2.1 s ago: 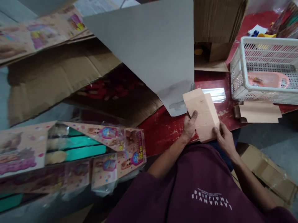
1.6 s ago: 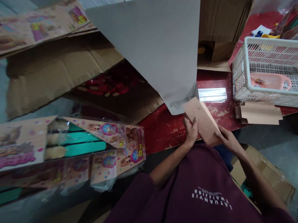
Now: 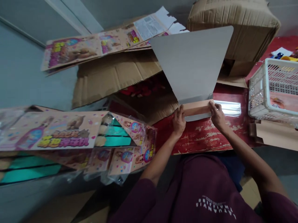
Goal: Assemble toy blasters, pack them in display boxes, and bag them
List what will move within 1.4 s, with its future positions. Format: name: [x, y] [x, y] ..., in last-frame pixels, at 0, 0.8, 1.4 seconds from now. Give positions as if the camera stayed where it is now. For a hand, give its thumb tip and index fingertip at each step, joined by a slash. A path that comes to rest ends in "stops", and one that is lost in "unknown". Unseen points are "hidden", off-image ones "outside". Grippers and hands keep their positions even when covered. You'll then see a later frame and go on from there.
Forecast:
tan cardboard insert: [197, 108] [200, 118] [197, 118]
open white display box: [193, 67] [200, 79] [193, 79]
left hand: [184, 114]/[183, 106] [200, 118]/[197, 111] [204, 125]/[204, 116]
right hand: [214, 111]/[210, 103] [212, 114]/[210, 112] [213, 121]/[210, 116]

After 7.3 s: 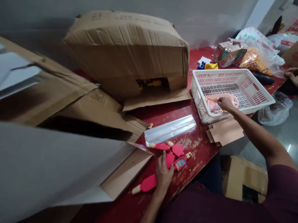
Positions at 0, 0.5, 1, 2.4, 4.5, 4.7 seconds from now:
pink toy blaster body: [169, 160] [165, 155] [170, 170] [196, 207] [163, 179] [163, 179]
pink toy blaster body: [148, 183] [148, 183] [148, 183] [148, 183] [152, 175] [153, 173]
clear tube with yellow collar: hidden hidden [200, 132] [205, 189] [177, 171] [177, 171]
left hand: [170, 162]/[164, 151] [169, 156]/[162, 150] [180, 169]/[176, 160] [202, 212]/[198, 184] [158, 176]/[153, 167] [157, 175]/[151, 168]

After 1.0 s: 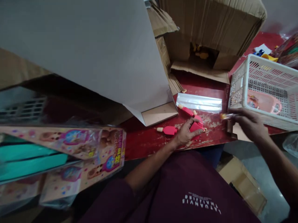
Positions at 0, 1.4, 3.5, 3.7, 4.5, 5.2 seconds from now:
pink toy blaster body: [195, 127] [199, 164] [178, 135] stops
pink toy blaster body: [169, 130] [169, 130] [172, 128] [173, 126] [200, 155] [199, 164]
clear tube with yellow collar: [227, 116] [207, 161] [189, 136] stops
clear tube with yellow collar: hidden hidden hidden [255, 100] [214, 145] [209, 162]
clear tube with yellow collar: hidden hidden hidden hidden [231, 146] [222, 168]
left hand: [203, 131]/[199, 124] [201, 170]/[206, 152] [174, 131]/[173, 123] [174, 130]/[172, 123] [211, 163]/[210, 141] [207, 176]/[208, 158]
right hand: [235, 115]/[231, 110] [202, 164]/[205, 164] unknown

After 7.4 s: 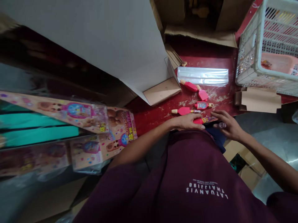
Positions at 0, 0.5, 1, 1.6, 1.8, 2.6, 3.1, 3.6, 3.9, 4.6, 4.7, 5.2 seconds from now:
pink toy blaster body: [198, 121] [202, 133] [204, 138] [202, 143] [202, 142] [187, 109] [185, 110] stops
pink toy blaster body: [201, 105] [201, 105] [201, 105] [201, 105] [201, 105] [208, 106] [202, 112] [207, 124] [206, 127] [205, 132] [205, 134] [205, 141]
clear tube with yellow collar: [208, 119] [212, 132] [214, 136] [212, 142] [212, 141] [197, 109] stops
clear tube with yellow collar: [221, 125] [224, 136] [227, 141] [224, 153] [222, 144] [219, 115] [233, 112] [223, 121] [222, 124] [218, 132] [218, 133] [216, 140]
left hand: [206, 129]/[204, 122] [210, 142]/[207, 139] [211, 147]/[211, 142] [212, 154]/[215, 144] [210, 152]/[211, 141] [198, 106]/[193, 98] [208, 118]/[207, 106] [213, 133]/[215, 120] [212, 136]/[215, 125] [209, 140]/[213, 131] [208, 141]/[213, 132] [204, 146]/[211, 137]
right hand: [215, 125]/[210, 114] [216, 135]/[210, 130] [218, 139]/[211, 133] [217, 148]/[210, 140] [213, 144]/[208, 137] [212, 113]/[213, 110] [225, 109]/[226, 114] [219, 128]/[218, 119] [218, 131]/[217, 123] [217, 135]/[215, 131] [217, 136]/[215, 133] [215, 143]/[212, 139]

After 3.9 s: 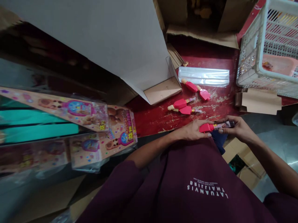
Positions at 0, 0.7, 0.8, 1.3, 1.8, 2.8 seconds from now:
pink toy blaster body: [206, 128] [205, 132] [205, 134] [205, 141] [206, 135] [205, 133]
clear tube with yellow collar: [222, 125] [218, 133] [217, 135] [215, 141] [217, 135] [214, 134]
left hand: [212, 136]/[215, 125] [208, 140]/[213, 132] [207, 142]/[212, 133] [203, 146]/[211, 138] [202, 138]/[209, 127] [201, 136]/[209, 125]
right hand: [218, 132]/[217, 124] [217, 135]/[215, 132] [217, 137]/[215, 133] [215, 143]/[211, 140] [215, 135]/[215, 135] [214, 134]/[212, 134]

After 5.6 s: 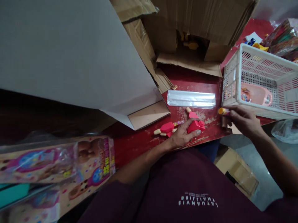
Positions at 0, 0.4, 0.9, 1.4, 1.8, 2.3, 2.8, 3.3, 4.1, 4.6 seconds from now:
pink toy blaster body: [196, 127] [196, 154] [196, 166] [199, 174] [199, 170] [197, 165] [196, 162] [198, 167] [177, 118] [174, 117]
clear tube with yellow collar: [225, 111] [212, 147] [210, 164] [212, 172] [210, 167] [210, 165] [209, 162] [208, 168] [185, 115] [183, 114]
left hand: [201, 131]/[201, 122] [203, 160]/[205, 145] [203, 174]/[205, 161] [205, 182]/[208, 170] [200, 174]/[203, 162] [201, 173]/[201, 164] [199, 169]/[197, 161] [199, 173]/[197, 163] [182, 120]/[181, 112] [193, 119]/[199, 116]
right hand: [231, 113]/[225, 109] [212, 154]/[209, 145] [210, 169]/[207, 164] [214, 178]/[209, 171] [207, 172]/[206, 166] [211, 171]/[208, 165] [207, 169]/[205, 162] [206, 174]/[203, 166] [254, 94]/[253, 91] unknown

